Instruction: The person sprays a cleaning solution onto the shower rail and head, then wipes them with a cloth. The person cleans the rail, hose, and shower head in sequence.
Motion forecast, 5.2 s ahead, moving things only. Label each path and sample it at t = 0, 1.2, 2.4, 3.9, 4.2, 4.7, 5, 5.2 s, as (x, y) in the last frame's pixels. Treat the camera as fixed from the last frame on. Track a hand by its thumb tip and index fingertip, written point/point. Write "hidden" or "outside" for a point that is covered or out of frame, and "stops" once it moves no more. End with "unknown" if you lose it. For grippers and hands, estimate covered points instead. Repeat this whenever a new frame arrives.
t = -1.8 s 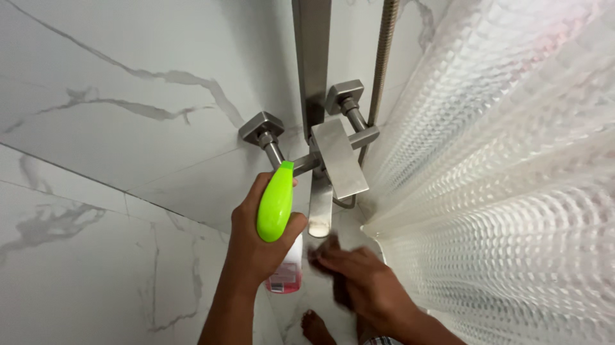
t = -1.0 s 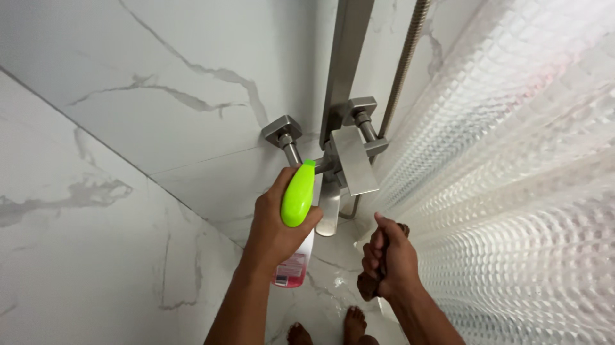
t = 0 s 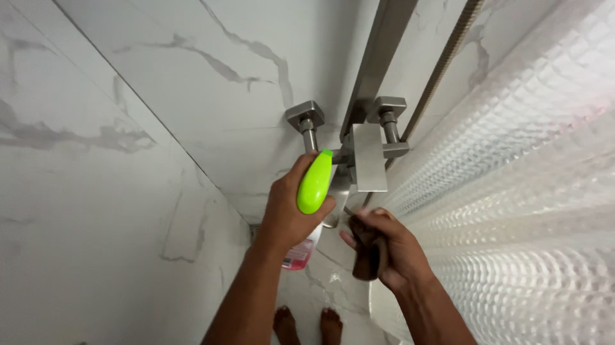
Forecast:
brown cleaning cloth: (367, 249) (385, 225) (405, 209) (365, 147) (417, 176) (387, 193) (374, 190) (417, 201)
right hand: (367, 210)/(375, 220) (382, 194)/(374, 189) (397, 162)/(400, 185) (368, 158)/(372, 119) (431, 165)/(414, 176) (403, 166)/(378, 167) (391, 162)/(371, 155) (439, 175)/(420, 176)

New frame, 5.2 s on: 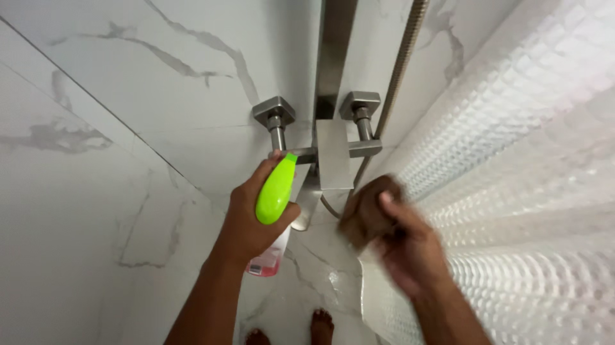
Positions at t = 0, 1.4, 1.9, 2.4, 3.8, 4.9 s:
brown cleaning cloth: (370, 213) (329, 206) (309, 189) (306, 186) (348, 202) (332, 177)
left hand: (295, 204)/(280, 150) (291, 208)/(287, 158) (291, 209)/(287, 155) (293, 211)/(292, 154) (288, 207)/(294, 163) (282, 208)/(282, 159)
right hand: (393, 185)/(374, 185) (324, 210)/(327, 203) (311, 207)/(307, 191) (293, 222)/(299, 185) (367, 186)/(353, 189) (338, 171)/(331, 161)

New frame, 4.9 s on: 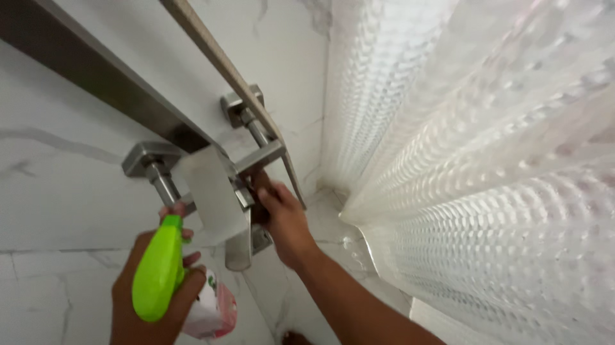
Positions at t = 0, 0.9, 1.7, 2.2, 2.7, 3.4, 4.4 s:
spray bottle with green trigger head: (183, 287) (190, 275) (203, 271) (241, 306) (262, 304) (258, 309) (254, 305)
brown cleaning cloth: (259, 196) hidden (294, 238) (286, 256) (303, 274) (328, 274) (326, 289)
flexible metal shower hose: (269, 125) (269, 125) (334, 297) (298, 301) (249, 254) (269, 261) (260, 268)
left hand: (200, 268)/(177, 215) (217, 260)/(190, 197) (228, 257)/(172, 216) (261, 295)/(240, 252) (285, 297)/(274, 247) (279, 309)/(270, 264) (276, 296)/(247, 250)
right hand: (261, 189)/(253, 180) (260, 213)/(261, 193) (283, 212)/(284, 243) (273, 244)/(275, 257) (297, 301)/(292, 269) (334, 310)/(322, 263) (335, 309)/(306, 265)

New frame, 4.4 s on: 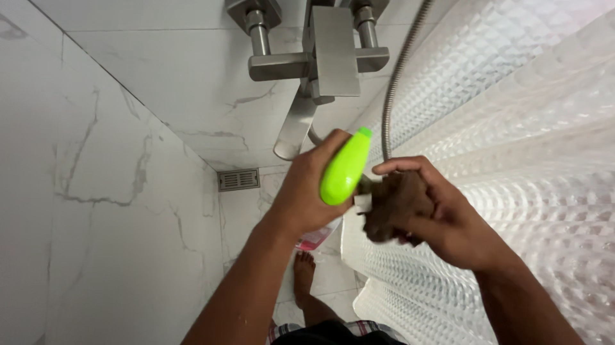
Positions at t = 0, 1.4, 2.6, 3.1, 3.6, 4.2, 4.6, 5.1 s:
spray bottle with green trigger head: (334, 192) (315, 236) (366, 254) (353, 264) (298, 198) outside outside outside
brown cleaning cloth: (396, 207) (383, 168) (393, 162) (434, 1) outside outside outside hidden
flexible metal shower hose: (387, 153) (391, 230) (397, 199) (412, 152) (415, 112) (432, 39) outside hidden
left hand: (357, 193)/(355, 139) (331, 240)/(339, 178) (387, 275)/(393, 222) (359, 292)/(373, 247) (342, 206)/(340, 162) outside outside outside
right hand: (397, 226)/(385, 180) (380, 150)/(374, 164) (414, 150)/(418, 122) outside outside outside unknown

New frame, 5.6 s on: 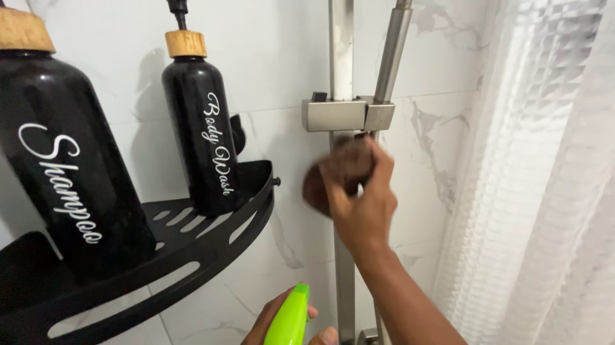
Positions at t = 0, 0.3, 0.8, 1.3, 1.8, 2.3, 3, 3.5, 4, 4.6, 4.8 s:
spray bottle with green trigger head: (290, 321) (297, 341) (293, 293) (307, 310) (296, 256) (299, 223) (331, 249) (305, 323) outside (295, 342) outside
brown cleaning cloth: (336, 172) (347, 164) (338, 230) (342, 208) (338, 278) (335, 334) outside outside (369, 249) (359, 242) (358, 241)
square metal handheld shower head: (396, 38) (396, 38) (396, 38) (396, 38) (396, 38) (396, 38) (396, 38) (396, 38) (387, 145) (346, 153) (340, 155)
left hand: (329, 322)/(299, 285) outside/(308, 307) (329, 271)/(308, 245) (335, 235)/(318, 234) (332, 176)/(311, 168) (349, 132)/(313, 101) (368, 168)/(333, 149) (349, 242)/(326, 214) (335, 310)/(317, 268) (329, 322)/(310, 289) (326, 330)/(306, 300)
right hand: (327, 173)/(370, 143) (330, 158)/(359, 151) (313, 215)/(325, 206) (325, 213)/(321, 209) (328, 186)/(319, 181) (323, 328)/(332, 311) outside/(333, 319) outside (349, 262)/(385, 200) (362, 210)/(350, 242) (346, 209)/(339, 216)

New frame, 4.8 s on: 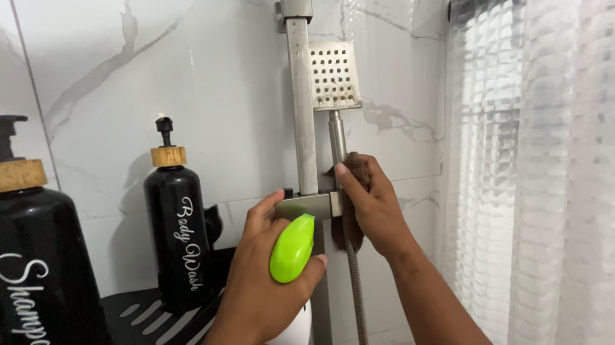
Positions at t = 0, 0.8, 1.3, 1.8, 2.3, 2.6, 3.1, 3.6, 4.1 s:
spray bottle with green trigger head: (290, 276) (288, 267) (281, 273) (288, 252) (309, 261) (306, 260) (301, 259) (299, 257) (297, 247)
brown cleaning cloth: (352, 192) (344, 199) (333, 224) (377, 205) (374, 153) (354, 145) (343, 160) (353, 163) (360, 151)
square metal handheld shower head: (334, 100) (351, 103) (349, 123) (353, 110) stops
left hand: (318, 260)/(303, 239) (314, 264)/(301, 244) (308, 274)/(297, 255) (323, 227)/(297, 196) (345, 206)/(344, 192) (332, 196)/(338, 182) (325, 198)/(335, 182) (317, 198)/(333, 183) (325, 186)/(336, 164)
right hand: (342, 162)/(337, 171) (354, 166)/(346, 157) (334, 231)/(355, 187) (379, 190)/(398, 154) (360, 157)/(402, 134) (359, 158)/(348, 133) (353, 157)/(363, 120) (360, 158)/(362, 142) (360, 165)/(358, 132)

